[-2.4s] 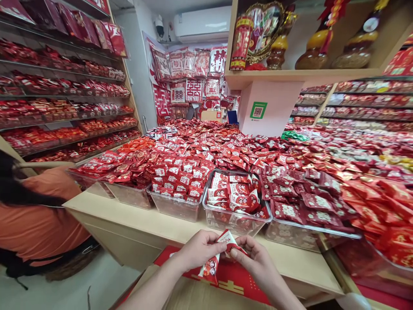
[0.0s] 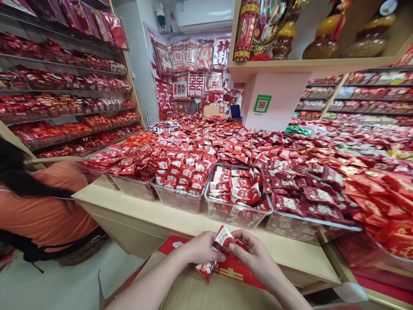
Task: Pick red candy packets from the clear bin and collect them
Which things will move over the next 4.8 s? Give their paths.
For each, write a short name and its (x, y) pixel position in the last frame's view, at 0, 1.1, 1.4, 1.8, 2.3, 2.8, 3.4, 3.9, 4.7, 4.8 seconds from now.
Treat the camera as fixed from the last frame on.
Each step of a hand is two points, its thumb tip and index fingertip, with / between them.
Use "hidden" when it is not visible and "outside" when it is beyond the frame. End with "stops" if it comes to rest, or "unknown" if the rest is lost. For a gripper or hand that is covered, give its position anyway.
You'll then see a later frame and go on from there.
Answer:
red and white candy packet: (226, 240) (240, 179) (239, 178) hidden hidden hidden hidden hidden hidden hidden
red and white candy packet: (206, 270) (207, 271) (207, 273) (207, 274) (218, 247) (225, 237) (229, 231) (228, 233) (246, 231) (261, 206)
left hand: (224, 260)/(228, 255) (225, 263)/(226, 253) (226, 264)/(227, 253) (227, 264)/(228, 253) (225, 228)/(225, 222) (227, 229)/(228, 232) (229, 229)/(231, 232) (231, 236)/(230, 226) (231, 228)/(236, 232) (234, 214)/(237, 217)
right hand: (230, 243)/(228, 241) (244, 176)/(242, 173) (241, 177)/(243, 179) (244, 181)/(244, 178) (231, 226)/(235, 229) (226, 246)/(227, 247) (237, 235)/(232, 235) (237, 237)/(235, 242) (252, 237)/(245, 227) (265, 215)/(259, 205)

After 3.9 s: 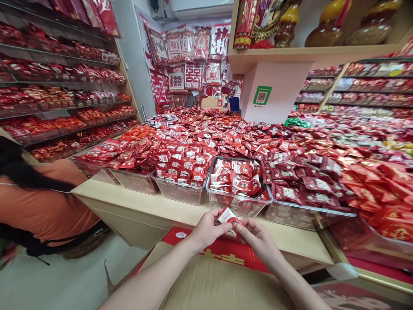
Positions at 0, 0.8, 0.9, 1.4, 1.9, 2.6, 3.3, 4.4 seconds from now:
red and white candy packet: (230, 221) (248, 219) (262, 195) (243, 169) (244, 167) hidden hidden hidden
left hand: (233, 224)/(231, 216) (233, 216)/(237, 221) (236, 203)/(238, 207) (238, 185)/(235, 188) (236, 185)/(234, 189) (244, 179)/(237, 178) (239, 186)/(235, 190) (256, 187)/(250, 183)
right hand: (239, 225)/(236, 229) (253, 224)/(246, 216) (266, 203)/(260, 194) (249, 171)/(245, 170) (251, 165)/(246, 162) (250, 166)/(251, 167) (250, 175)/(253, 176) (244, 165)/(238, 167)

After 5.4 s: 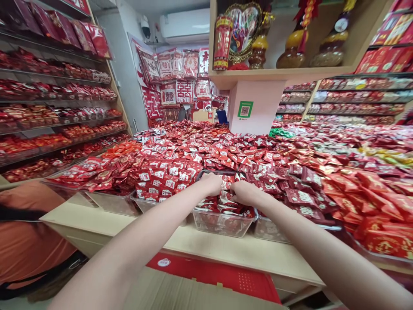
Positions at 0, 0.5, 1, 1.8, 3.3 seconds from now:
left hand: (221, 189)/(219, 189) (213, 190)/(211, 193) unknown
right hand: (234, 196)/(234, 195) (234, 196)/(236, 197) (215, 195)/(213, 195) (217, 199)/(217, 203) (229, 203)/(229, 204)

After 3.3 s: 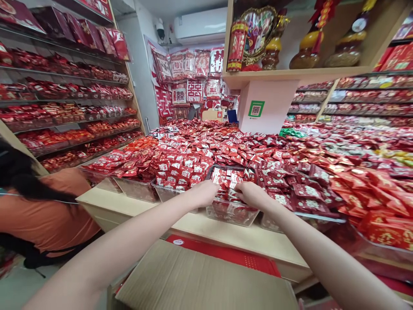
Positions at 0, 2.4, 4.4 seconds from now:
left hand: (216, 195)/(218, 194) (250, 190)/(254, 190) (251, 188)/(248, 182)

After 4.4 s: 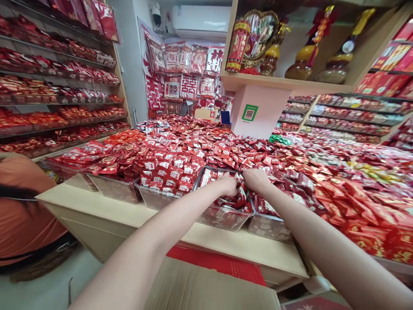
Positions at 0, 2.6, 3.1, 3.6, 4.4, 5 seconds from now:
red and white candy packet: hidden hidden hidden (194, 290) (227, 232) (216, 249)

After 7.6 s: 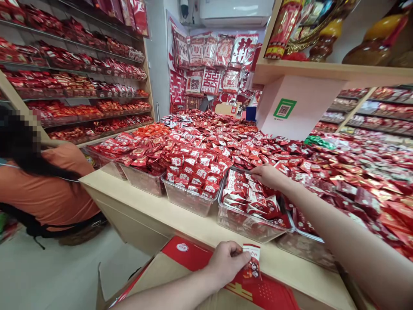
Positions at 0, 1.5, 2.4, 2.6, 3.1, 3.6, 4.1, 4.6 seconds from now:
red and white candy packet: (251, 262) (252, 267) (252, 267) (251, 260) (252, 244) (255, 249) (252, 248) (252, 246)
left hand: (251, 253)/(244, 262) (254, 261)/(245, 266) (254, 261)/(246, 267) (252, 252)/(245, 260) (247, 239)/(248, 244) (259, 255)/(255, 249) (248, 238)/(249, 238) (242, 234)/(250, 244)
right hand: (253, 175)/(247, 176) (253, 185)/(248, 188) (261, 198)/(258, 197) (265, 196)/(259, 196) (253, 250)/(250, 247) (262, 264)/(256, 257) (261, 250)/(258, 247) (266, 248)/(262, 243)

